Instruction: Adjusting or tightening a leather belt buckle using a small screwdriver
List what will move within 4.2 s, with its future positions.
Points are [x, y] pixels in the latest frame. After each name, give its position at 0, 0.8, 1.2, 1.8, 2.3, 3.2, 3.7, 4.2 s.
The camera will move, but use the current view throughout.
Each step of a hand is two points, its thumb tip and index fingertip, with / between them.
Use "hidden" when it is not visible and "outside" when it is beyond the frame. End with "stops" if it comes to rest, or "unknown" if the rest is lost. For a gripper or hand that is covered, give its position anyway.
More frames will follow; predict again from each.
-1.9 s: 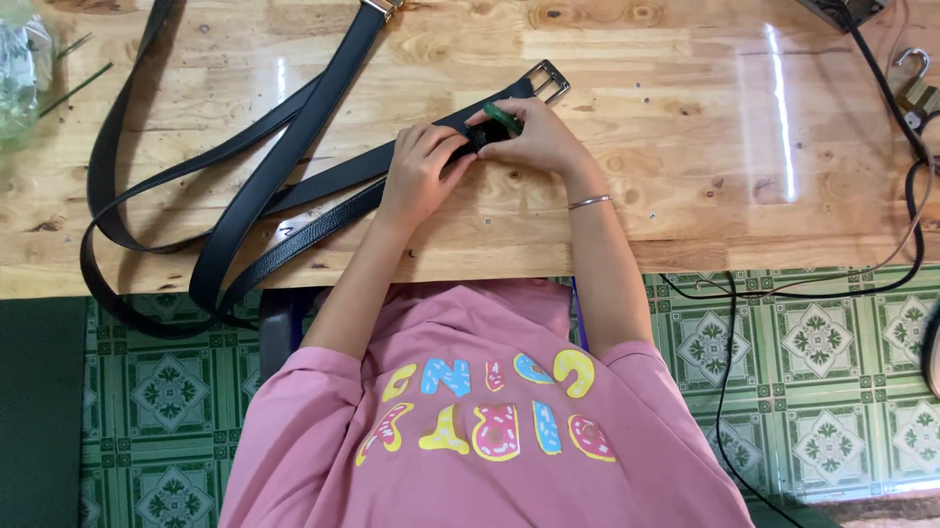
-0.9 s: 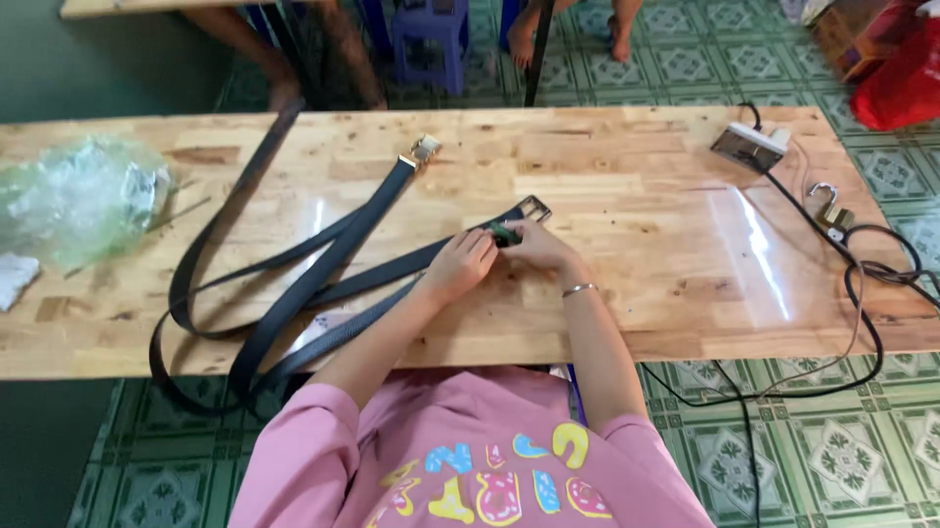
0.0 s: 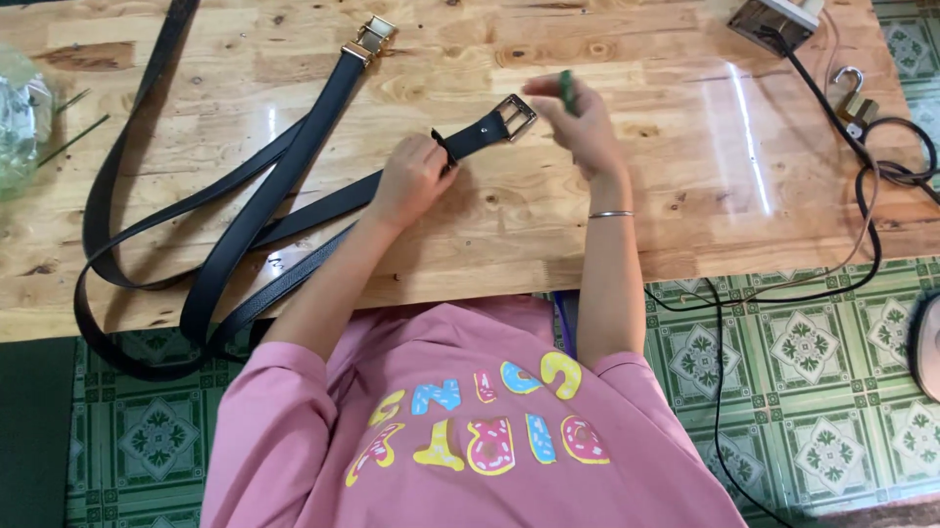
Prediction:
small green-handled screwdriver: [567, 92] [588, 105] [589, 106] [586, 106] [594, 94] [706, 148] [636, 124] [566, 99]
narrow black belt with black buckle: [294, 276] [282, 229] [282, 267] [333, 228] stops
left hand: [459, 161]/[439, 166] [396, 51]/[393, 36] [421, 81]/[430, 66] [424, 149]/[390, 127] [235, 338]/[194, 188] outside/[145, 450] outside/[281, 527] [242, 309]/[220, 273]
right hand: [535, 100]/[527, 91] [576, 82]/[577, 83] [578, 85]/[580, 85] [577, 86]/[578, 86] [606, 75]/[575, 76] [704, 162]/[687, 155] [639, 135]/[635, 118] [567, 112]/[566, 88]

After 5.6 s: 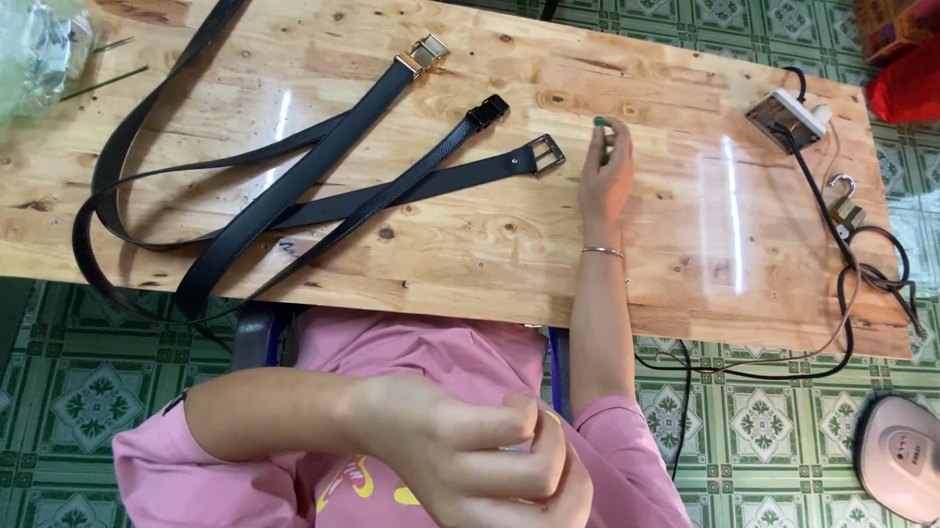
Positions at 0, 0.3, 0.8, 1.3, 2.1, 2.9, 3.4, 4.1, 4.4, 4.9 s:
small green-handled screwdriver: [604, 135] [578, 143] stops
left hand: [562, 466]/[565, 455] [566, 465]/[565, 453] [564, 457]/[595, 458] [563, 439]/[579, 452] [576, 471]/[615, 472] [562, 446]/[604, 463] [575, 466]/[624, 473] [580, 472]/[614, 479] [599, 480]/[612, 482] [570, 477]/[594, 471]
right hand: [601, 131]/[602, 122] [573, 137]/[574, 127] stops

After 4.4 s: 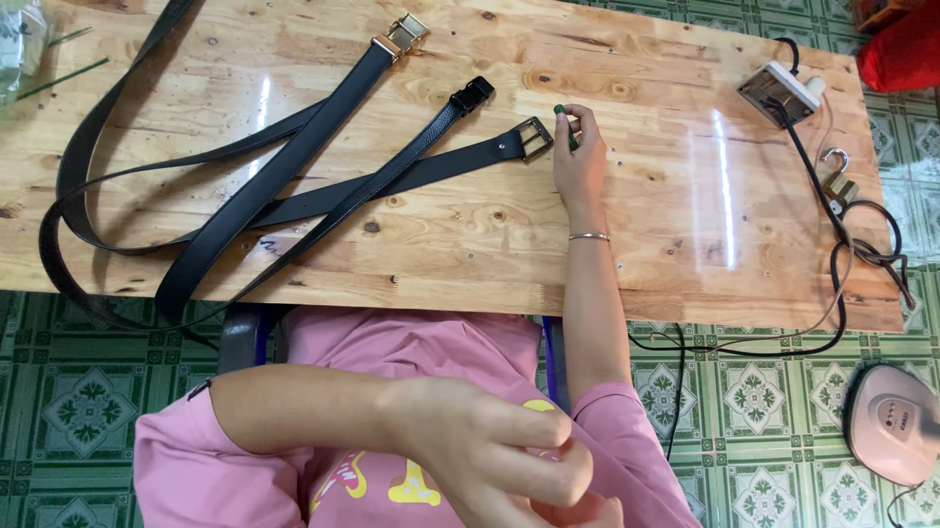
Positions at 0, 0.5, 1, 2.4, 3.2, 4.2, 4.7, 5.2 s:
left hand: [591, 490]/[604, 489] [561, 489]/[585, 480] [576, 492]/[605, 487] [565, 504]/[599, 489] [572, 500]/[588, 484] [555, 509]/[590, 488] [556, 506]/[590, 487] [564, 510]/[605, 489]

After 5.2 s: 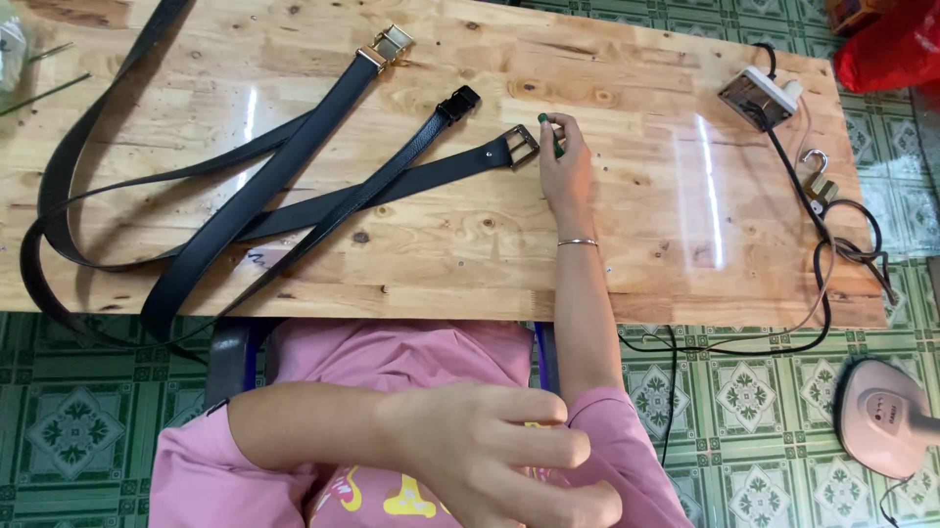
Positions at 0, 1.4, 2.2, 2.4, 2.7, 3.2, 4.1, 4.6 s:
left hand: [558, 522]/[599, 498] [562, 515]/[581, 500] [451, 156]/[443, 106] [448, 159]/[445, 112] [476, 183]/[479, 156] outside/[613, 514] outside outside/[582, 521]

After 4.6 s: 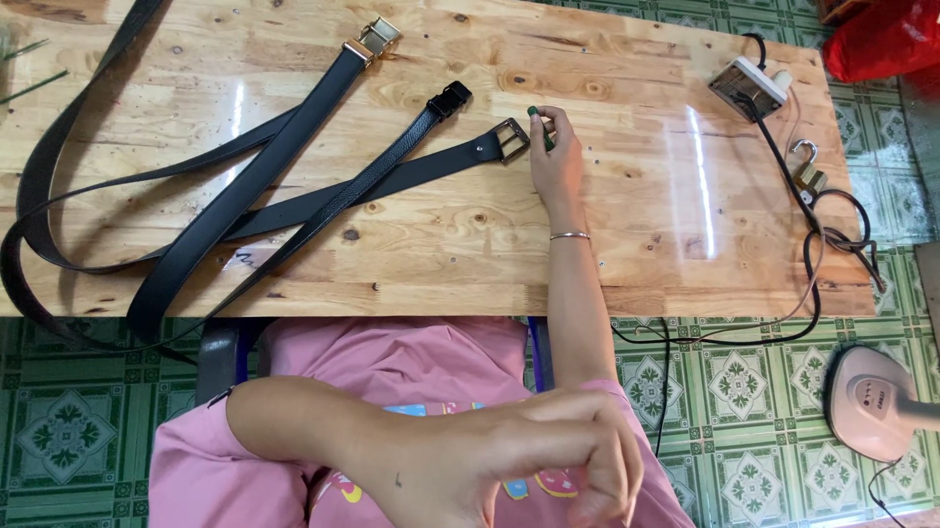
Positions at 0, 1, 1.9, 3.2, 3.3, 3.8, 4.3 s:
narrow black belt with black buckle: [314, 224] [314, 224] [314, 224] [275, 227] [287, 219] stops
left hand: outside/[577, 523] outside/[566, 506] outside/[589, 515] [447, 138]/[434, 102] [432, 126]/[416, 90] [463, 182]/[462, 166] outside
right hand: [535, 118]/[534, 115] [536, 117]/[535, 114] [537, 117]/[535, 113] [562, 119]/[554, 117] [548, 121]/[546, 116] stops

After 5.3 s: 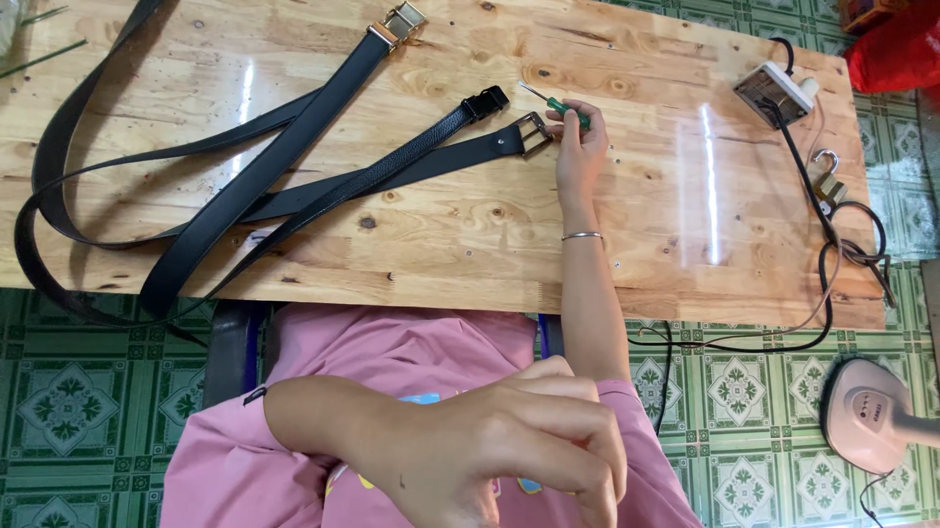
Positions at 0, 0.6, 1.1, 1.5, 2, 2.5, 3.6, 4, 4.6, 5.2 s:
small green-handled screwdriver: [557, 106] [557, 106] [559, 106] [556, 109] [556, 108] [555, 109] [510, 132] [523, 122] [538, 119] [543, 124]
left hand: outside outside outside outside outside outside [490, 143]/[485, 91] [489, 162]/[480, 117] [474, 155]/[478, 141] [485, 161]/[476, 135]
right hand: [572, 111]/[566, 104] [574, 111]/[567, 103] [574, 112]/[568, 105] [572, 113]/[565, 107] [572, 114]/[565, 108] [571, 113]/[565, 108] [508, 135]/[512, 118] [524, 126]/[523, 112] [549, 114]/[542, 106] [553, 113]/[540, 117]

